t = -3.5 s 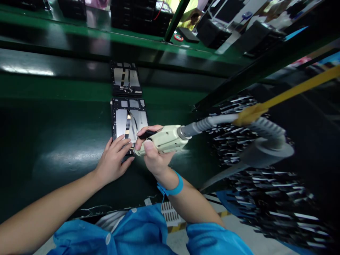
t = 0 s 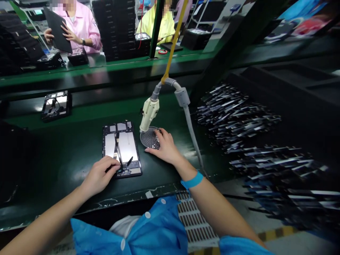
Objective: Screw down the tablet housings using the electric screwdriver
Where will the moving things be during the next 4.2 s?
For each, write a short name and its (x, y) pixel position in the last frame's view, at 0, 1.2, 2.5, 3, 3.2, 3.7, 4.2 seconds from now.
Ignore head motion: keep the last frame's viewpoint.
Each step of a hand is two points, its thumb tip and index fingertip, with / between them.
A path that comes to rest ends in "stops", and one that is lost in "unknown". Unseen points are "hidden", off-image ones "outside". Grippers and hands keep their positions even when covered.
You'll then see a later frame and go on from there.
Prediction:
pale green electric screwdriver: (149, 113) hidden (155, 112) (107, 120) (108, 122) (96, 119) (99, 121)
open tablet housing: (121, 148) (121, 136) (120, 133) (118, 132) (118, 132) (119, 132) (121, 133)
left hand: (118, 166)/(121, 166) (124, 162)/(128, 157) (121, 160)/(127, 157) (122, 157)/(127, 154) (122, 157)/(127, 154) (122, 156)/(127, 154) (125, 171)/(122, 172)

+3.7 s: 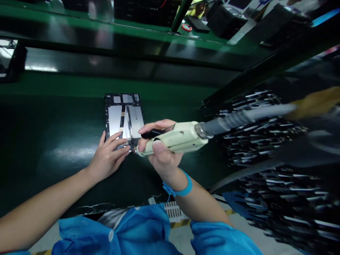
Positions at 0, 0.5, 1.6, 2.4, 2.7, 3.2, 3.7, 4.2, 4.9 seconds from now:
pale green electric screwdriver: (175, 140) (185, 139) (192, 125) (190, 123) (190, 125) (201, 140) (195, 154) (191, 155) (205, 153)
left hand: (124, 152)/(131, 149) (125, 169)/(121, 169) (121, 165)/(120, 166) (119, 172)/(118, 169) (127, 176)/(124, 181) (144, 171)/(140, 175) (146, 170)/(138, 171) (145, 167)/(140, 165) (141, 166)/(142, 164)
right hand: (154, 144)/(159, 127) (163, 143)/(166, 128) (177, 124)/(182, 115) (175, 123)/(181, 115) (175, 123)/(181, 114) (188, 143)/(189, 127) (183, 164)/(179, 141) (177, 166)/(175, 141) (187, 157)/(188, 136)

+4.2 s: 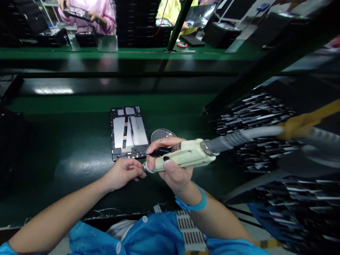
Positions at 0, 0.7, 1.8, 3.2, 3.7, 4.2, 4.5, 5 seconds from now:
pale green electric screwdriver: (181, 155) (191, 152) (155, 144) (197, 122) (153, 141) (152, 140) stops
left hand: (147, 172)/(143, 172) (143, 173)/(145, 171) (131, 158)/(136, 157) (131, 160)/(135, 153) (132, 160)/(134, 150) (132, 160)/(135, 150) (132, 160)/(134, 150) (130, 159)/(134, 153)
right hand: (165, 163)/(164, 143) (173, 156)/(174, 139) (135, 147)/(140, 136) (182, 117)/(187, 114) (134, 143)/(141, 133) stops

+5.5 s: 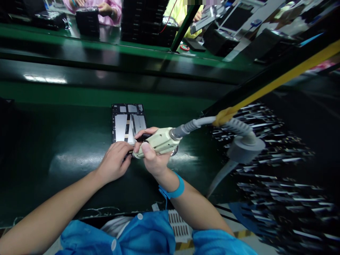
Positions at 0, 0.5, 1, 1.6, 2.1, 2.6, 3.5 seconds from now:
pale green electric screwdriver: (159, 142) (159, 142) (158, 142) (162, 143) (160, 143) (160, 145) (178, 138)
right hand: (141, 143)/(146, 132) (141, 142)/(147, 132) (141, 143)/(146, 132) (144, 143)/(148, 133) (141, 145)/(146, 133) (139, 146)/(145, 134) (158, 138)/(161, 129)

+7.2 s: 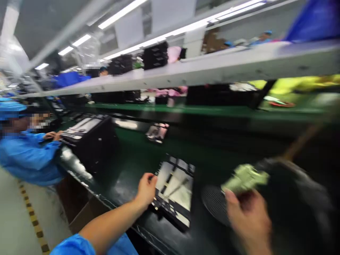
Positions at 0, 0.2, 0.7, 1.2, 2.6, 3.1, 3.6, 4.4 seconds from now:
pale green electric screwdriver: (244, 179) (244, 186) (243, 186) (245, 188) (243, 180) (238, 182) (277, 210) (273, 209)
open tablet housing: (174, 190) (175, 194) (176, 193) (176, 193) (176, 194) (181, 185) (182, 180) (183, 180)
left hand: (159, 176)/(157, 179) (158, 184)/(156, 187) (153, 216)/(161, 219) (168, 221)/(176, 221) (165, 222)/(173, 222) (172, 209)/(179, 209) (174, 203)/(179, 203) (174, 203)/(180, 203)
right hand: (227, 186)/(234, 183) (225, 196)/(239, 188) (222, 197)/(236, 187) (222, 196)/(232, 188) (191, 246)/(192, 227) (216, 171)/(222, 167) (241, 188)/(249, 187) (240, 189)/(249, 187)

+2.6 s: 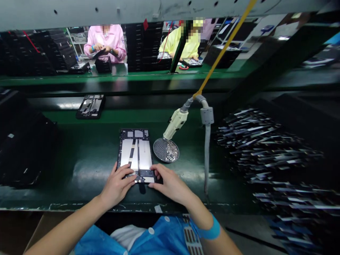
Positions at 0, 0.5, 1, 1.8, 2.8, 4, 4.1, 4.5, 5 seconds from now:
pale green electric screwdriver: (175, 123) (173, 126) (192, 135) (190, 135) (160, 151) (196, 138) (200, 140) (159, 149) (152, 151)
open tablet housing: (135, 155) (138, 145) (138, 140) (138, 139) (136, 138) stops
left hand: (132, 182)/(137, 178) (135, 169)/(140, 166) (136, 163)/(139, 161) stops
right hand: (152, 185)/(151, 172) (161, 124)/(164, 118) (176, 130)/(180, 127) (175, 130)/(179, 127) (140, 149)/(144, 142) (178, 131)/(182, 130) (177, 133)/(180, 130) (139, 146)/(142, 138) (134, 151)/(138, 143)

